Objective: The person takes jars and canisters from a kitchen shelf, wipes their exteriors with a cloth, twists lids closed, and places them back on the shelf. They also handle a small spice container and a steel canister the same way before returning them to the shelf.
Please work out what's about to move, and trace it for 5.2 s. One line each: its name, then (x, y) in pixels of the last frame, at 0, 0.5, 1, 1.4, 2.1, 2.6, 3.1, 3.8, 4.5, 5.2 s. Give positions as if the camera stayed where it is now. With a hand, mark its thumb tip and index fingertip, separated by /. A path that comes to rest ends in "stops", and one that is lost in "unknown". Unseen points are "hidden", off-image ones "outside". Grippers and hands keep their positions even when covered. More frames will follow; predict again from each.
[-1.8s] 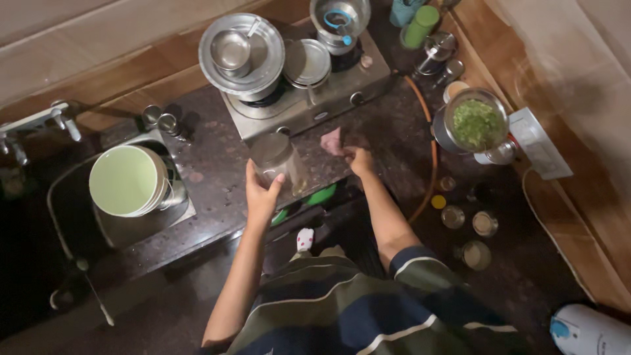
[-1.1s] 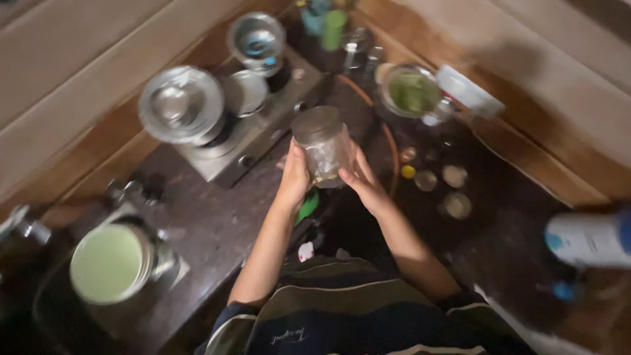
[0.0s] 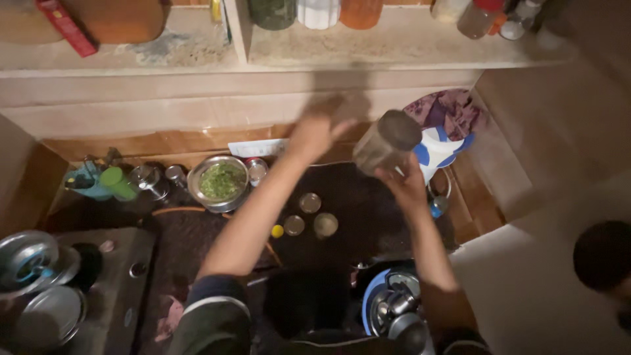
clear jar with dark brown lid: (385, 144) (431, 25) outside outside outside outside hidden hidden hidden hidden
left hand: (351, 122)/(344, 98) (310, 68)/(310, 69) (309, 62)/(308, 61) (306, 61)/(307, 61) (304, 63)/(306, 60) (305, 65)/(307, 64) (301, 63)/(302, 57) (238, 352)/(232, 350) (244, 346)/(242, 349) (261, 229)/(252, 215)
right hand: (377, 173)/(392, 152) (418, 51)/(448, 32) (405, 4)/outside outside outside (326, 10)/outside (360, 64)/(356, 64) (336, 306)/(326, 297) (320, 300)/(315, 291) (270, 241)/(269, 226)

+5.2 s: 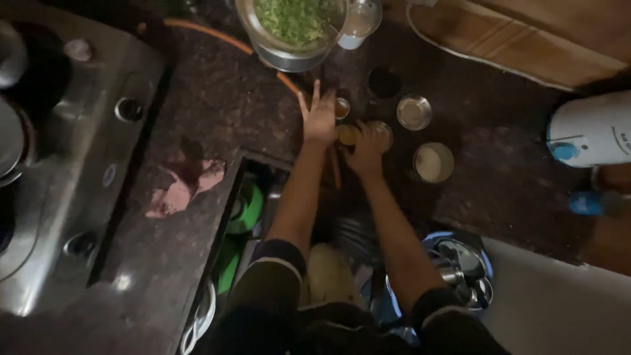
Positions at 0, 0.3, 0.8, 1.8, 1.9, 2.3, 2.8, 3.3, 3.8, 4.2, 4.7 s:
small pink wiping cloth: (183, 187) (183, 187) (183, 187) (153, 201) (164, 193) (89, 239) hidden hidden hidden outside hidden
small glass jar of orange spice: (339, 107) (337, 110) (210, 278) outside outside outside outside outside outside outside outside
left hand: (334, 121)/(331, 92) (346, 120)/(334, 95) (193, 317)/(162, 297) outside outside outside unknown
right hand: (341, 150)/(351, 125) (347, 159)/(359, 143) (263, 206)/(274, 205) (150, 219)/(132, 200) (167, 203)/(164, 198) (52, 297)/(38, 259) unknown

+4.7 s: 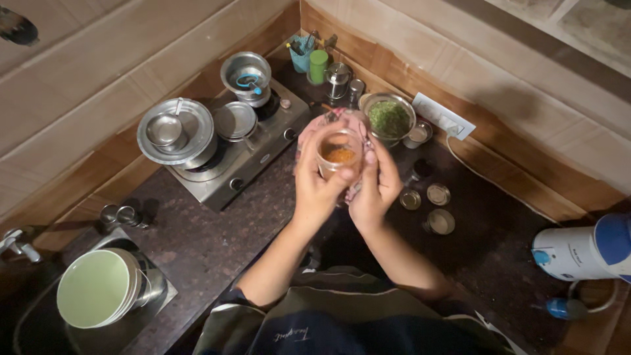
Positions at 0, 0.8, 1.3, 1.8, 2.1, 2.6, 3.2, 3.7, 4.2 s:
small pink wiping cloth: (330, 126) (328, 197) (294, 202) (306, 169) stops
small glass jar of orange spice: (340, 155) (315, 159) (255, 200) (271, 220) (306, 204) (322, 209) (323, 187) (318, 180) (327, 184)
yellow jar lid: (391, 192) (391, 192) (391, 192) (391, 192) (391, 192) (386, 179) (374, 153) (339, 172) (347, 179)
left hand: (354, 169)/(340, 130) (336, 175)/(310, 142) (272, 203)/(243, 193) (289, 223)/(264, 210) (320, 213)/(301, 195) (335, 217)/(319, 199) (331, 201)/(315, 174) (323, 199)/(309, 166) (335, 203)/(323, 168)
right hand: (369, 158)/(369, 139) (338, 170)/(326, 155) (299, 184)/(298, 179) (354, 186)/(354, 185) (400, 202)/(401, 188) (394, 198)/(400, 188) (383, 161)/(381, 152) (348, 194)/(331, 153) (355, 200)/(340, 158)

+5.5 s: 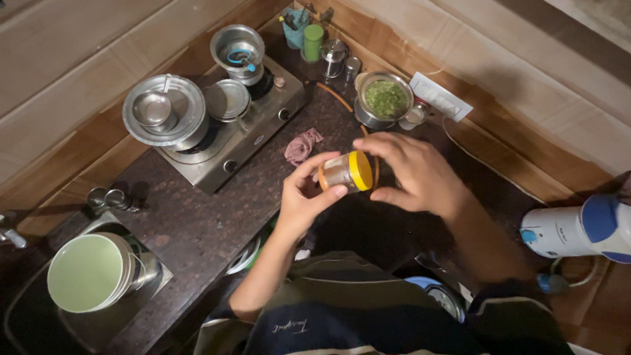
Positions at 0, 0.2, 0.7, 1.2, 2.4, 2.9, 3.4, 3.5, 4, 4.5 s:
small pink wiping cloth: (303, 146) (303, 146) (293, 147) (296, 149) (360, 145) (361, 157) (369, 175) (374, 174) (403, 142) (381, 176)
small glass jar of orange spice: (339, 173) (333, 176) (262, 182) (224, 201) (345, 155) (357, 157) (377, 171) (383, 173) (405, 174) (399, 168)
yellow jar lid: (361, 171) (354, 174) (266, 169) (224, 191) (352, 140) (357, 143) (384, 154) (390, 157) (409, 157) (397, 146)
left hand: (345, 192)/(338, 156) (339, 193)/(332, 158) (253, 186)/(254, 172) (211, 203)/(217, 194) (322, 137)/(342, 136) (343, 140)/(370, 136) (358, 157)/(390, 154) (360, 159)/(396, 156) (418, 188)/(387, 147) (376, 161)/(384, 136)
right hand: (369, 194)/(364, 142) (350, 193)/(346, 154) (300, 133)/(304, 136) (279, 149)/(283, 144) (357, 177)/(354, 158) (386, 174)/(397, 146) (391, 202)/(404, 180) (393, 204)/(414, 175) (427, 173)/(436, 149) (428, 171)/(426, 135)

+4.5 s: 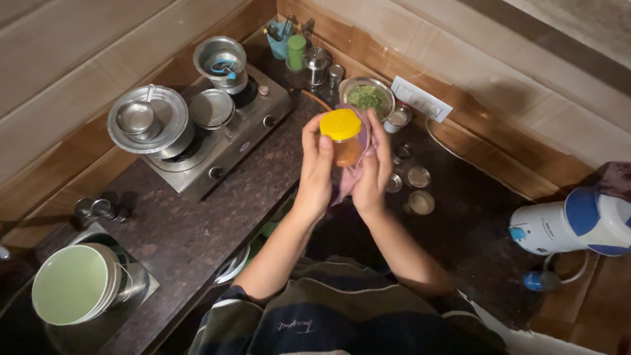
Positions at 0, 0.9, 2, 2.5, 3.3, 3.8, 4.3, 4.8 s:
small pink wiping cloth: (355, 168) (367, 170) outside outside outside hidden hidden hidden
small glass jar of orange spice: (344, 144) (356, 145) outside hidden hidden hidden hidden hidden
yellow jar lid: (340, 124) (355, 129) outside hidden hidden hidden hidden hidden
left hand: (322, 137)/(332, 118) (357, 143)/(354, 115) outside outside outside (617, 89)/(612, 88) (508, 140)/(515, 134) (335, 234)/(326, 221)
right hand: (372, 147)/(370, 118) (386, 154)/(379, 130) outside unknown

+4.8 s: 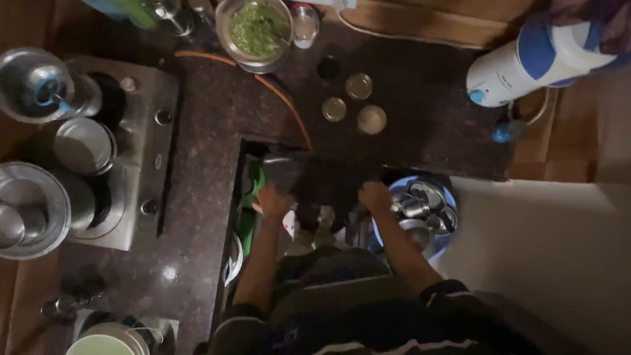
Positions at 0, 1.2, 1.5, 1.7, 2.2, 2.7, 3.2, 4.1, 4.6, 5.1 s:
small pink wiping cloth: hidden hidden hidden hidden hidden hidden outside (338, 139) (336, 128) (329, 158)
steel canister with white contents: (371, 120) (370, 112) (365, 113) (351, 124) (292, 163) (222, 138) (198, 153) (260, 155) (251, 192) (221, 194)
left hand: (291, 196)/(278, 186) (287, 206)/(278, 200) (297, 196)/(289, 189) (308, 188)/(297, 175) (306, 193)/(278, 151) (250, 182)/(226, 152) (235, 190)/(217, 165) (297, 195)/(234, 108) (280, 226)/(212, 116) (284, 232)/(180, 114)
right hand: (361, 187)/(365, 189) (359, 123)/(374, 100) (354, 126)/(367, 103) (341, 139)/(350, 115) (300, 184)/(287, 135) (502, 4)/(490, 13) outside (346, 174)/(338, 100) (343, 130)/(325, 68) (327, 185)/(318, 119)

